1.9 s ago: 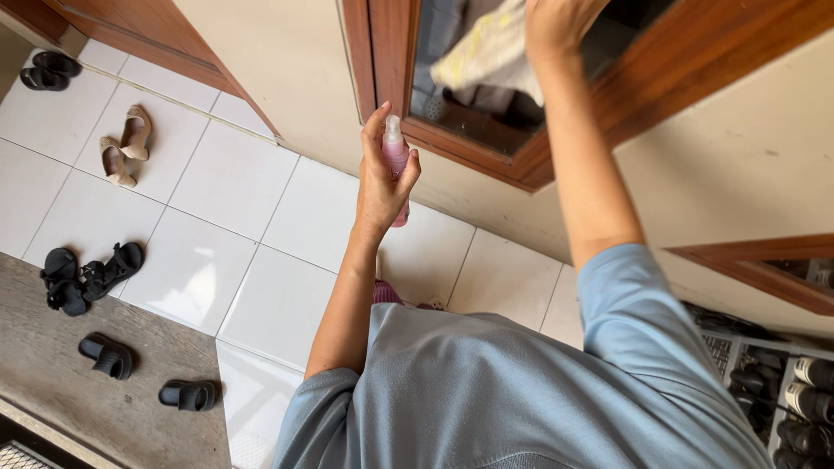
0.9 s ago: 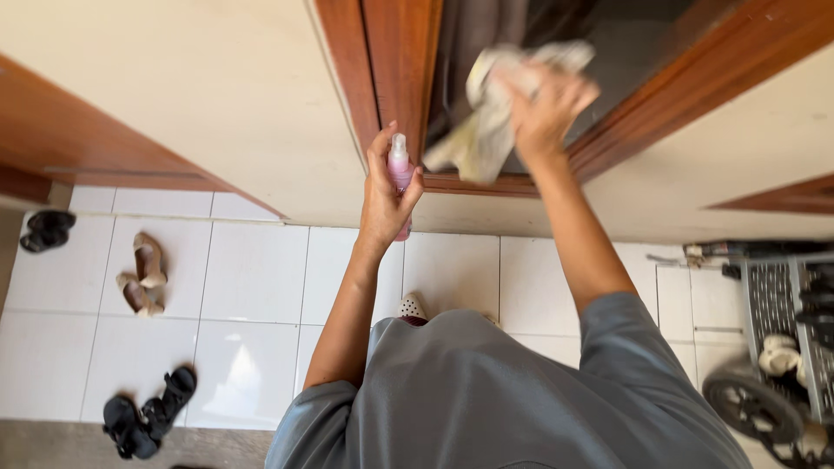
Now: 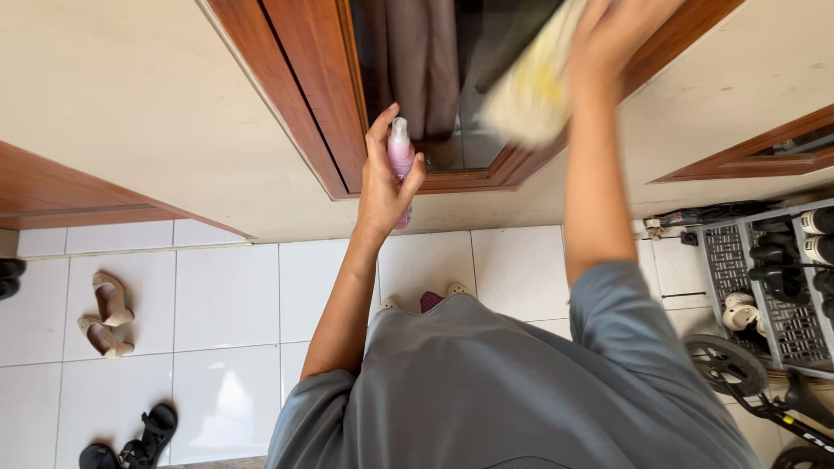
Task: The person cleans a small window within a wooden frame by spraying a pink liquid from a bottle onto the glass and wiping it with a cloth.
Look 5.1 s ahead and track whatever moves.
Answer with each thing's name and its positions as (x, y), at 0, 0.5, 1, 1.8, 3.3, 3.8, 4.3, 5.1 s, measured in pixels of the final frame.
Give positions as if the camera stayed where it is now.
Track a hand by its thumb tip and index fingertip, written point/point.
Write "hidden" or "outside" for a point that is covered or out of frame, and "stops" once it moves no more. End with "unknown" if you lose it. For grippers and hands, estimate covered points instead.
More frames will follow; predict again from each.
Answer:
small pink spray bottle: (401, 167) (402, 169) (392, 171) (381, 177) (370, 187) (366, 186) (369, 188) (375, 187)
white and yellow cloth: (454, 137) (471, 145) (497, 79) (483, 68) hidden (405, 106) (432, 72) (476, 95)
left hand: (418, 157)/(391, 108) (420, 158)/(392, 111) (409, 158)/(377, 113) (395, 165)/(361, 121) (385, 172)/(348, 130) (379, 171)/(343, 133) (384, 175)/(349, 134) (391, 174)/(360, 131)

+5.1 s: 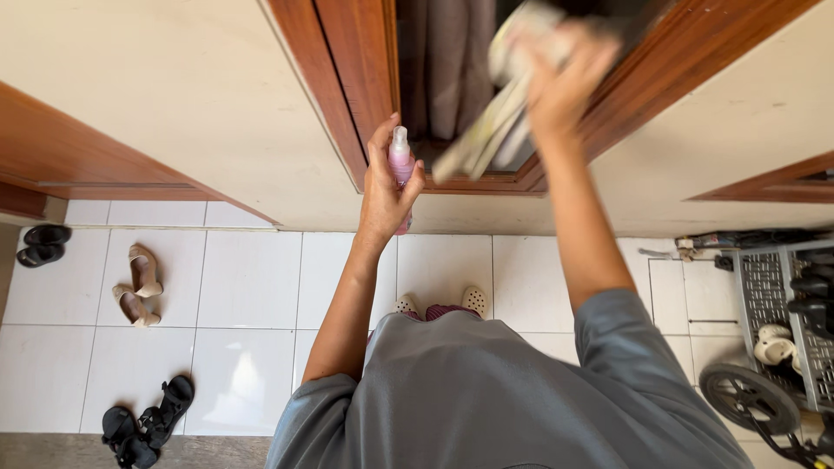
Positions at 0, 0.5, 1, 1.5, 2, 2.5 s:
small pink spray bottle: (401, 175) (428, 171) (420, 158) (407, 177) (422, 170) (464, 160)
white and yellow cloth: (511, 89) (491, 169) (523, 68) (444, 167) (497, 166) (603, 85)
left hand: (418, 163)/(391, 117) (443, 162)/(421, 114) (431, 142)/(399, 103) (419, 163)/(387, 124) (437, 162)/(415, 116) (481, 152)/(464, 102)
right hand: (534, 43)/(560, 31) (503, 165)/(487, 152) outside (453, 160)/(435, 151) (501, 158)/(494, 143) (672, 30)/outside

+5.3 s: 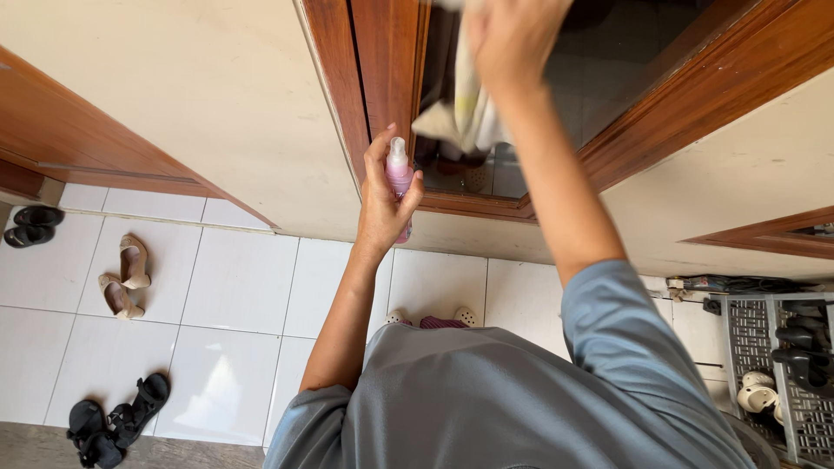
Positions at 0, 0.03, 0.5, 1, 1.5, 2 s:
small pink spray bottle: (400, 185) (401, 186) (421, 187) (431, 185) (438, 184) (402, 182)
white and yellow cloth: (467, 81) (460, 78) (485, 168) (564, 96) (529, 173) (539, 100)
left hand: (417, 174)/(389, 130) (418, 174)/(390, 129) (438, 177)/(416, 130) (451, 177)/(431, 128) (456, 177)/(437, 126) (420, 169)/(390, 121)
right hand: (471, 30)/outside (471, 30)/outside (491, 161)/(479, 142) (639, 56)/(683, 32) (531, 163)/(555, 150) (493, 40)/(511, 17)

